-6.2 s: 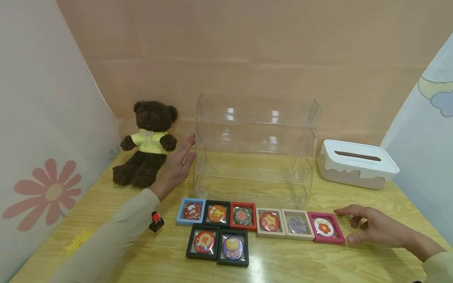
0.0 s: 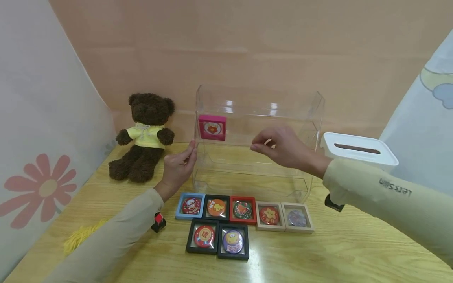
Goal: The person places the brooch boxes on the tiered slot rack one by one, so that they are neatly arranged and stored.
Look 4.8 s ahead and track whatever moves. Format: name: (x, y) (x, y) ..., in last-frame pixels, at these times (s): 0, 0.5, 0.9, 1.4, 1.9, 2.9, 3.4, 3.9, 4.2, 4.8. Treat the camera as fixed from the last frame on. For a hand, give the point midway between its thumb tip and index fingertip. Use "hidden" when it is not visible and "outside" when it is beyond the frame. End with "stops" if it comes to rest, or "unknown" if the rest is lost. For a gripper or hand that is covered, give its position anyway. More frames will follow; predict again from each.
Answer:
beige box with purple brooch: (297, 217) (297, 217) (297, 217) (297, 217) (298, 216) (303, 213) (304, 211) (308, 201) (306, 194) (300, 175)
right hand: (256, 149) (298, 180) (315, 198) (316, 213) (312, 217) (319, 211) (322, 206) (327, 198) (328, 192) (324, 174)

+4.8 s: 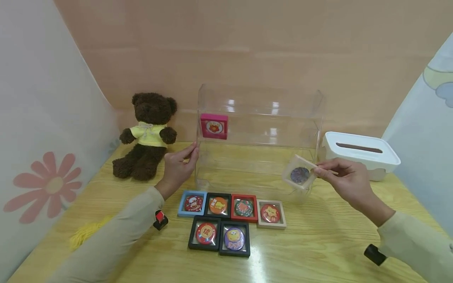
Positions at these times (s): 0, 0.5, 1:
beige box with purple brooch: (300, 174) (288, 155) (277, 138)
right hand: (324, 173) (311, 154) (299, 136)

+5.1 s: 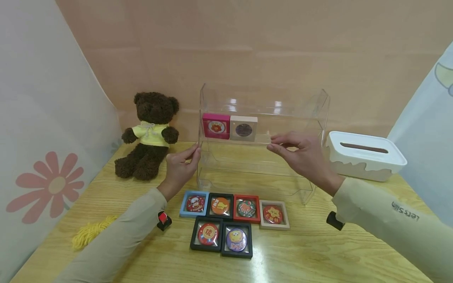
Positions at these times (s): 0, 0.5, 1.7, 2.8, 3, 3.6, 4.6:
beige box with red star brooch: (274, 214) (274, 214) (274, 215) (278, 217) (279, 216) (282, 210) (289, 182)
right hand: (274, 148) (294, 184) (290, 216) (292, 219) (295, 215) (300, 210) (310, 184)

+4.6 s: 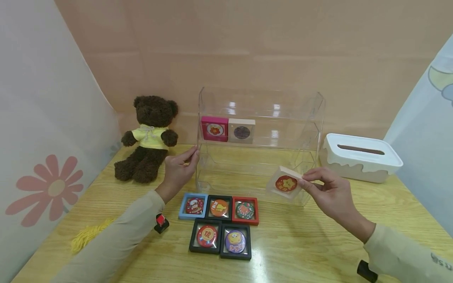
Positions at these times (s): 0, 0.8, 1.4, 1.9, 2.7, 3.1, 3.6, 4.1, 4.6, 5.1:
beige box with red star brooch: (286, 183) (287, 154) (281, 134) (278, 123) (268, 131) stops
right hand: (307, 185) (308, 154) (301, 133) (297, 121) (284, 125) (282, 126) (283, 126) (279, 144) (273, 186) (265, 207)

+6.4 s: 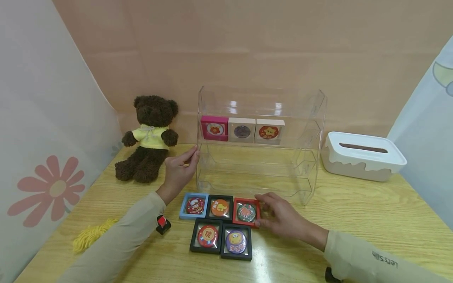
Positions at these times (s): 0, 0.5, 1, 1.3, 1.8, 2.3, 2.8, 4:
red box with green brooch: (247, 212) (248, 210) (250, 208) (254, 205) (264, 189) (274, 172) (286, 157) (310, 120)
right hand: (258, 211) (259, 213) (264, 208) (269, 205) (283, 189) (294, 173) (307, 157) (337, 116)

